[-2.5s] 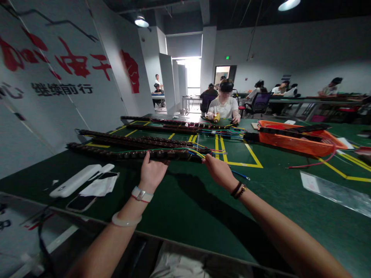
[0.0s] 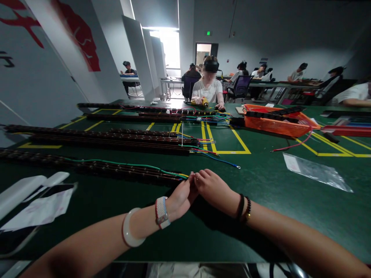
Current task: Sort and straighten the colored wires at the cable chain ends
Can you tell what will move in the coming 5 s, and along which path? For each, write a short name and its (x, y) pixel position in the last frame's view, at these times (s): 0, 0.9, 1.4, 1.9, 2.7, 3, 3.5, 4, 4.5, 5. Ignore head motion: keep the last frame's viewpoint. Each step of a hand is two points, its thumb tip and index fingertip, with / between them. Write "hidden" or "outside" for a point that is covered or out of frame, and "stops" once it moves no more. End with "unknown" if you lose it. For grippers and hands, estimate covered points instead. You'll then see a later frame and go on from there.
bunch of colored wires: (184, 177) (194, 177) (197, 176) (195, 176) (198, 175) (198, 175) (196, 175) (197, 174) (196, 173) (195, 173)
left hand: (195, 175)/(197, 176) (194, 171)/(201, 175) (198, 176)/(203, 175) (198, 178)/(201, 176) (198, 176)/(203, 176) (198, 177)/(203, 175) (198, 176)/(204, 176) (197, 174)/(203, 180) (196, 176)/(202, 180) (200, 176)/(210, 189)
right hand: (198, 186)/(196, 183) (204, 184)/(204, 185) (206, 166)/(204, 166) (205, 181)/(208, 179) (202, 168)/(207, 170) (202, 171)/(211, 169) (206, 183)/(207, 184) (205, 171)/(211, 171) (200, 182)/(209, 179) (206, 182)/(207, 185)

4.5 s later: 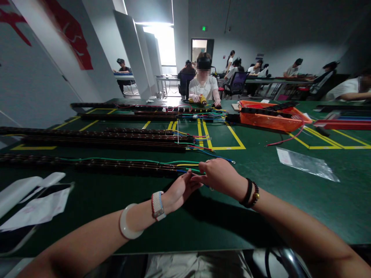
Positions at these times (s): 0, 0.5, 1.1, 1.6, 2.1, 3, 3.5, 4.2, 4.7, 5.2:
left hand: (192, 172)/(197, 176) (196, 171)/(205, 183) (198, 173)/(206, 193) (201, 174)/(208, 192) (191, 170)/(197, 170) (194, 170)/(199, 170) (195, 171)/(198, 173) stops
right hand: (195, 177)/(205, 174) (202, 177)/(202, 180) (195, 169)/(196, 164) (193, 174)/(195, 171) (194, 173)/(197, 174) (197, 172)/(199, 172) (199, 161)/(201, 162) (199, 167)/(205, 167) (199, 177)/(206, 175) (198, 171)/(207, 173)

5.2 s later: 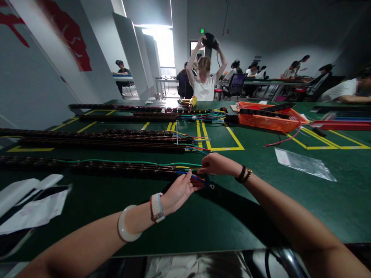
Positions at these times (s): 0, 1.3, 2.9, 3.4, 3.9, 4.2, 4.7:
bunch of colored wires: (192, 171) (189, 170) (184, 172) (185, 172) (190, 171) (191, 171) (193, 172)
left hand: (193, 171)/(198, 176) (203, 179)/(210, 199) (192, 172)/(194, 173) stops
right hand: (197, 172)/(206, 174) (200, 178)/(199, 180) (192, 180)/(192, 178) (198, 178)/(196, 177) (198, 177)/(197, 177) (200, 172)/(199, 171) (197, 171)/(200, 170)

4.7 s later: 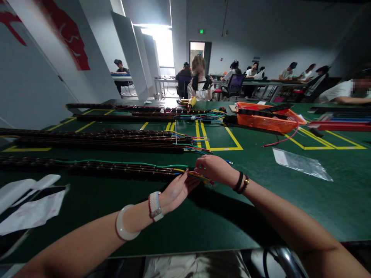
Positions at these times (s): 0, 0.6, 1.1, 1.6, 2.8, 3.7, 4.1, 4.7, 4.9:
bunch of colored wires: (192, 172) (191, 171) (193, 171) (191, 171) (189, 170) (189, 170) (186, 169) (182, 170) (181, 171)
left hand: (189, 171)/(194, 171) (190, 172)/(196, 171) (192, 172)/(196, 172) (191, 173)/(195, 172) (190, 173)/(196, 174) (195, 176)/(201, 190) (197, 178)/(202, 193) (190, 170)/(194, 172) (190, 172)/(193, 173)
right hand: (196, 171)/(199, 170) (199, 169)/(202, 171) (196, 164)/(200, 164) (197, 179)/(201, 176) (200, 181)/(197, 176) (195, 170)/(195, 166) (190, 177)/(192, 170) (193, 174)/(194, 176) (193, 178)/(192, 177)

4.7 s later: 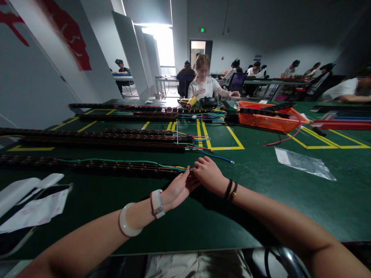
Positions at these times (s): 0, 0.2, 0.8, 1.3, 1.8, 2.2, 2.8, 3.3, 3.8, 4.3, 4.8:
bunch of colored wires: (183, 169) (183, 170) (188, 171) (191, 171) stops
right hand: (194, 173)/(196, 175) (195, 177)/(193, 176) (199, 179)/(199, 178) (200, 181)/(199, 181) (203, 162)/(204, 162) (198, 170)/(204, 170) (201, 175)/(207, 177) (199, 165)/(204, 165) (201, 177)/(203, 176) (200, 170)/(205, 172) (199, 172)/(200, 170)

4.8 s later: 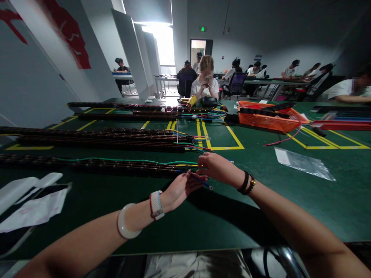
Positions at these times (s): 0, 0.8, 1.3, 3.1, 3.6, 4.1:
left hand: (193, 171)/(198, 175) (197, 174)/(202, 181) (202, 178)/(203, 188) unknown
right hand: (198, 172)/(200, 170) (201, 179)/(203, 179) (203, 175)/(202, 173) (227, 215)/(244, 174) (241, 208)/(248, 176) (243, 214)/(249, 178)

